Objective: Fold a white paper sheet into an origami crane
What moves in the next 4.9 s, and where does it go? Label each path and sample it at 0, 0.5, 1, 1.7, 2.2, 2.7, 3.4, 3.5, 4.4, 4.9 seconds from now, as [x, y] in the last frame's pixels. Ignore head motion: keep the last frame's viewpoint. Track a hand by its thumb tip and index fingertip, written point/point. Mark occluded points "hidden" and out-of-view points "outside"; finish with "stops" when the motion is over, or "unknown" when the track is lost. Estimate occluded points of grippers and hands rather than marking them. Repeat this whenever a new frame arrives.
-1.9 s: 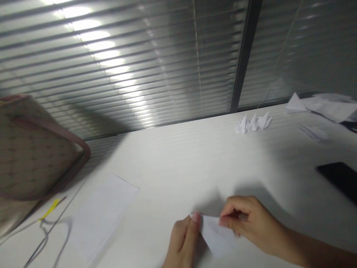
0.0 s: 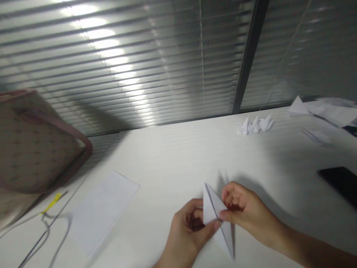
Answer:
partly folded white paper crane: [216, 217] [215, 211] [215, 197] [211, 203] [213, 210] [213, 215] [213, 212] [214, 210] [218, 203] [216, 200]
left hand: [223, 221]/[216, 210] [206, 207]/[202, 195] [213, 222]/[216, 206] [207, 207]/[211, 199] [210, 213]/[214, 204] [217, 215]/[214, 209] [208, 214]/[205, 189] [209, 221]/[202, 189] [215, 227]/[220, 217] [210, 215]/[214, 214]
right hand: [216, 217]/[223, 203] [218, 204]/[221, 194] [222, 225]/[214, 223] [225, 208]/[213, 210] [218, 202]/[219, 201] [215, 214]/[217, 212] [216, 210]/[212, 191] [218, 206]/[215, 183] [227, 212]/[224, 209] [225, 211]/[219, 210]

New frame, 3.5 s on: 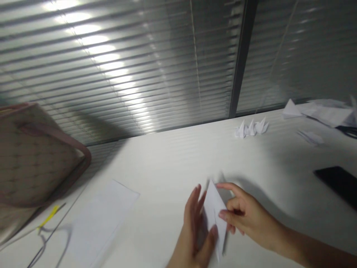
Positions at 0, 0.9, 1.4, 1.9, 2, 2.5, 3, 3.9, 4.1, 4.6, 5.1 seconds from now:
partly folded white paper crane: [215, 216] [219, 208] [217, 206] [219, 205] [220, 206] [221, 207] [221, 210] stops
left hand: [210, 228]/[202, 195] [216, 234]/[221, 224] [211, 222]/[215, 220] [217, 246]/[225, 231] [217, 247]/[226, 230] [216, 253]/[230, 231] [221, 253]/[231, 232] [216, 242]/[220, 230] [217, 236]/[219, 231] [213, 233]/[220, 231] [211, 235]/[219, 231]
right hand: [219, 212]/[215, 189] [228, 218]/[225, 215] [226, 217]/[220, 216] [229, 209]/[229, 214] [228, 210]/[230, 213] [226, 207]/[231, 212] stops

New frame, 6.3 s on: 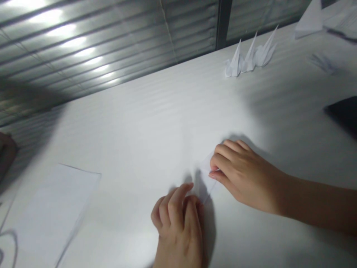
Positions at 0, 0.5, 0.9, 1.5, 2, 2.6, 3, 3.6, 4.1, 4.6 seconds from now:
partly folded white paper crane: [204, 181] [208, 177] [209, 180] [211, 181] [216, 178] [220, 176] [220, 175] [218, 190] stops
right hand: [212, 172]/[218, 176] [214, 170]/[219, 176] [220, 178]/[225, 191] [223, 179]/[226, 193] [226, 176]/[229, 182] [245, 198]/[222, 186] [267, 210]/[237, 192] [230, 191]/[219, 188] [232, 180]/[221, 176] [236, 192]/[226, 185]

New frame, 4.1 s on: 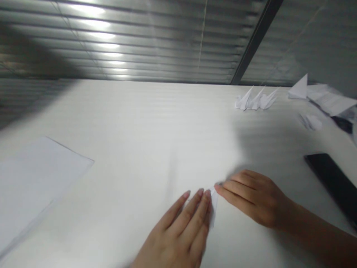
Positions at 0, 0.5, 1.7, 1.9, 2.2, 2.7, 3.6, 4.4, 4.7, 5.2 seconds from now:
partly folded white paper crane: [213, 206] [211, 207] [210, 215] [210, 216] [210, 217] [211, 220] [210, 216] [210, 215] [209, 216] [207, 207]
left hand: [203, 240]/[214, 212] [207, 246]/[216, 216] [210, 238]/[217, 200] [209, 237]/[217, 196] [213, 239]/[219, 198] [213, 237]/[218, 198] [213, 237]/[219, 201] [213, 236]/[219, 199] [205, 232]/[218, 198] [198, 238]/[202, 214]
right hand: [230, 198]/[219, 192] [234, 210]/[221, 203] [237, 188]/[226, 187] [233, 187]/[225, 188] [233, 197]/[222, 195] [239, 207]/[218, 203] [235, 205]/[219, 193] [240, 195]/[220, 181] [231, 202]/[215, 189] [230, 202]/[214, 190]

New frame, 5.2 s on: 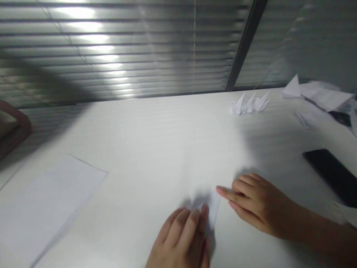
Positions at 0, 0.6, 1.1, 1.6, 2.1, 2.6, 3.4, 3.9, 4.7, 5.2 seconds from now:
partly folded white paper crane: [211, 208] [211, 204] [210, 204] [209, 203] [207, 202] [204, 201] [202, 200] stops
left hand: [204, 237]/[207, 215] [209, 231]/[213, 216] [210, 236]/[213, 221] [205, 229]/[214, 222] [201, 212]/[206, 214] [201, 209]/[202, 216] [206, 241]/[210, 220] [211, 248]/[208, 219] [219, 253]/[215, 214] [225, 257]/[218, 215]
right hand: [232, 203]/[216, 192] [224, 214]/[216, 204] [223, 217]/[220, 215] [223, 214]/[218, 214] [218, 204]/[218, 211] [214, 199]/[217, 204] [215, 199]/[217, 205] [215, 198]/[216, 204] [220, 196]/[224, 206] [227, 194]/[230, 203]

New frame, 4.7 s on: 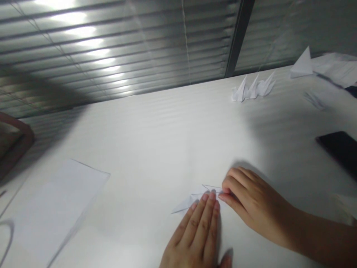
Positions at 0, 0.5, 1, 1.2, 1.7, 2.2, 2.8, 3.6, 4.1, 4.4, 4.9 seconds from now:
left hand: [225, 247]/[219, 208] [231, 250]/[223, 209] [229, 245]/[220, 209] [239, 245]/[224, 202] [241, 252]/[221, 199] [247, 252]/[229, 197] [243, 247]/[229, 198] [239, 247]/[226, 200] [229, 252]/[210, 206] [204, 209]/[206, 206] [205, 206]/[192, 195]
right hand: [223, 190]/[228, 200] [230, 188]/[234, 197] [230, 188]/[235, 197] [229, 186]/[234, 195] [233, 184]/[234, 190] [234, 188]/[236, 192] [235, 181]/[236, 182] [226, 186]/[231, 184] [224, 188]/[228, 187] [222, 190]/[223, 187] [217, 207]/[213, 187]

